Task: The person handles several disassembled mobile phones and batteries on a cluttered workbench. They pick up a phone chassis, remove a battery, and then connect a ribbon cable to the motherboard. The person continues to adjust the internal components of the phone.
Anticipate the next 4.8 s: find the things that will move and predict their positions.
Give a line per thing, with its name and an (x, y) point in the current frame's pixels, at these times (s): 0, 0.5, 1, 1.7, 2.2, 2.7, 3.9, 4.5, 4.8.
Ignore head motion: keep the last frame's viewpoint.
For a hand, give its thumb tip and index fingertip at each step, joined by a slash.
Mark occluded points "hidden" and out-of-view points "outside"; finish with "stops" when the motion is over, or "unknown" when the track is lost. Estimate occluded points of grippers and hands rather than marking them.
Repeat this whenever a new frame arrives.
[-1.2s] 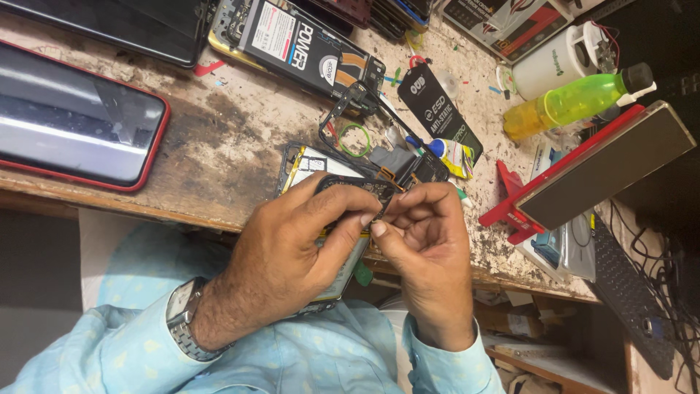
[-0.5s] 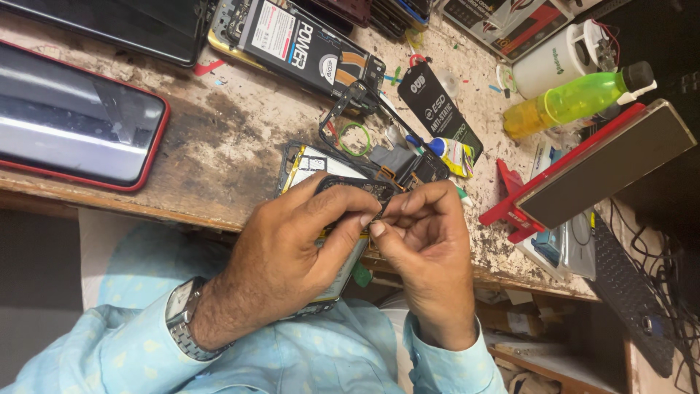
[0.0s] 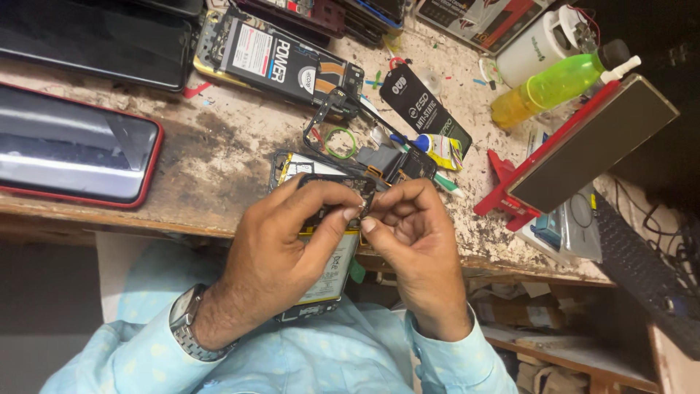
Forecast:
opened phone chassis with yellow-edged battery: (326, 246) (330, 243) (333, 236) (336, 235) (336, 234) (336, 235) (343, 245) stops
left hand: (344, 215)/(350, 200) (347, 200)/(346, 189) (358, 208)/(345, 192) (355, 206)/(344, 189) (357, 201)/(353, 189) (361, 200)/(357, 190) (360, 202)/(354, 191) (360, 202)/(360, 191) (358, 202)/(360, 180)
right hand: (368, 223)/(386, 200) (373, 238)/(384, 210) (365, 240)/(386, 207) (367, 236)/(376, 213) (369, 234)/(383, 209) (377, 229)/(388, 201) (364, 234)/(382, 185) (359, 231)/(375, 190) (361, 232)/(376, 194)

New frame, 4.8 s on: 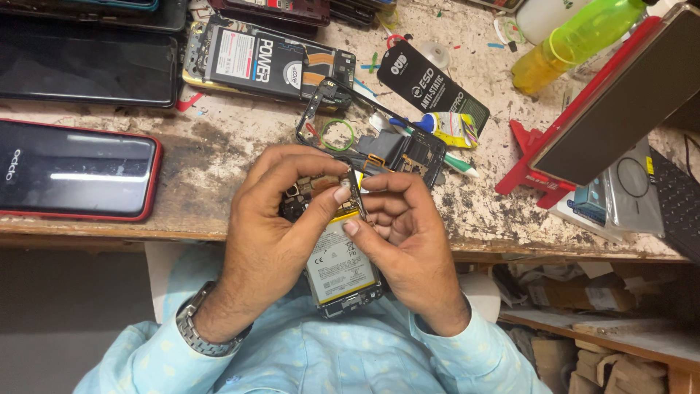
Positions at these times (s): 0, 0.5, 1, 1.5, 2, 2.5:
opened phone chassis with yellow-edged battery: (331, 239) (332, 237) (326, 227) (322, 225) (332, 223) (342, 219)
left hand: (339, 193)/(338, 170) (336, 201)/(328, 159) (334, 207)/(325, 166) (329, 206)/(318, 163) (333, 195)/(316, 145) (344, 195)/(313, 172)
right hand: (351, 224)/(365, 183) (362, 217)/(372, 183) (360, 207)/(371, 177) (357, 205)/(369, 176) (356, 213)/(374, 175) (360, 213)/(379, 179)

